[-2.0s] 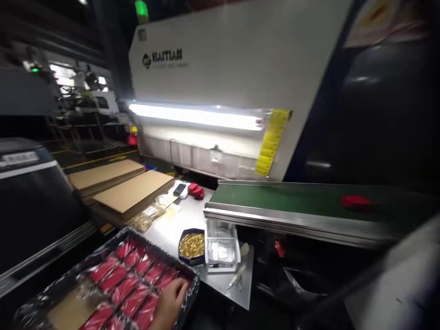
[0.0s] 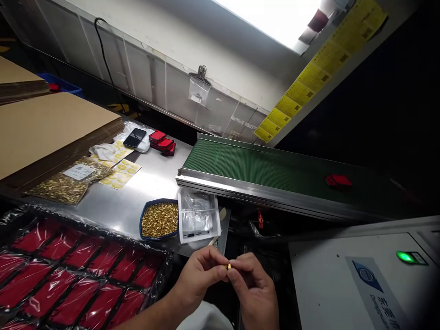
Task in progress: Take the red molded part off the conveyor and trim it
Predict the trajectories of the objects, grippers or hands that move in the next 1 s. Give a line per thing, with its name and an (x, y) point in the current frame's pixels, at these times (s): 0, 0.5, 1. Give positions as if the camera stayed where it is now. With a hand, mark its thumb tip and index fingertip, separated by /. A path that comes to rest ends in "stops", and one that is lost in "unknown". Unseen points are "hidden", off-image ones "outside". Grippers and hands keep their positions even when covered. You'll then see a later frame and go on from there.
small brass insert: (229, 266) (239, 259) (246, 272)
right hand: (233, 272)/(233, 268) (243, 259)/(237, 258) (248, 275)/(242, 268)

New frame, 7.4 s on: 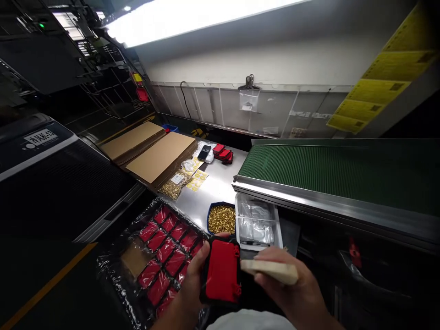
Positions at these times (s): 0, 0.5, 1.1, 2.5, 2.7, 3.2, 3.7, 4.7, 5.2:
red and black molded part: (223, 270) (252, 285) (247, 282) (252, 284) (261, 278) (272, 301) (261, 276) (256, 291) (255, 288)
flat wooden stick tool: (269, 269) (324, 300) (309, 278) (286, 225) stops
left hand: (209, 241)/(225, 231) (234, 248)/(247, 248) (228, 247)/(246, 245) (229, 285)/(224, 247) (260, 303)/(231, 244) (231, 260)/(247, 243) outside/(256, 243) outside/(247, 255) outside/(242, 256)
right hand: (257, 276)/(256, 263) (282, 300)/(273, 286) (287, 280)/(279, 271) (296, 237)/(298, 240) (286, 253)/(276, 258) (284, 288)/(273, 276) (278, 291)/(265, 252) (293, 228)/(281, 234) (280, 262)/(284, 267)

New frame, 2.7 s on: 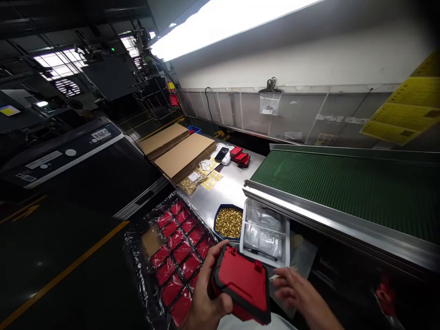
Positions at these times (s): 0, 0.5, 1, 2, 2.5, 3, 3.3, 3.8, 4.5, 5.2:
red and black molded part: (242, 282) (248, 307) (244, 282) (235, 294) (238, 292) (247, 303) (249, 305) (248, 321) outside outside
small metal clippers: (284, 282) (284, 282) (284, 282) (284, 282) (290, 279) (297, 296) (295, 280) (298, 301) (292, 315) (289, 324)
left hand: (231, 302)/(223, 244) (217, 258)/(239, 247) outside/(248, 250) outside/(237, 258) outside/(233, 259) outside/(251, 269) outside/(257, 271) outside/(257, 285) outside/(257, 295) outside/(261, 308)
right hand: (287, 271)/(276, 274) (262, 299)/(256, 285) (257, 300)/(255, 260) (294, 244)/(281, 248) (285, 280)/(290, 289) (296, 301)/(296, 302) (298, 280)/(291, 280) (293, 318)/(293, 285) (290, 325)/(287, 306) outside/(281, 325)

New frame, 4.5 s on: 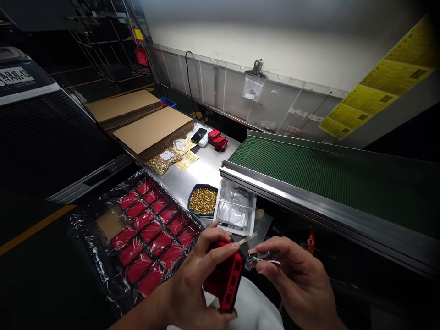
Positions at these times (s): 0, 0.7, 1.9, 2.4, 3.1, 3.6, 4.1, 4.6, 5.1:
red and black molded part: (224, 277) (224, 283) (197, 272) (205, 258) (200, 270) (205, 274) (205, 277) (217, 254) (218, 256)
small metal clippers: (260, 259) (254, 272) (308, 201) (222, 225) (182, 246) (183, 247) (182, 249) (212, 230) (215, 227)
left hand: (222, 310)/(237, 247) (219, 320)/(240, 256) (190, 243)/(191, 254) (184, 227)/(212, 228) (181, 227)/(208, 228) (190, 226)/(216, 229) (195, 226)/(215, 237) (186, 228)/(202, 224) (214, 255)/(212, 237)
right hand: (261, 264)/(261, 251) (258, 282)/(256, 264) (302, 200)/(306, 201) (234, 226)/(235, 237) (198, 252)/(197, 252) (208, 252)/(199, 240) (213, 251)/(201, 240) (236, 229)/(228, 234) (238, 221)/(233, 222)

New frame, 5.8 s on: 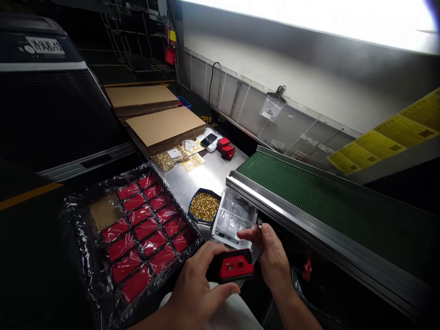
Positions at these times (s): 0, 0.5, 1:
red and black molded part: (231, 266) (240, 262) (226, 282)
small metal clippers: (259, 225) (263, 232) (241, 242)
left hand: (237, 287)/(230, 257) (234, 277)/(231, 271) (238, 279)/(242, 256)
right hand: (265, 229)/(250, 236) (273, 230)/(254, 231) (249, 243)/(237, 249)

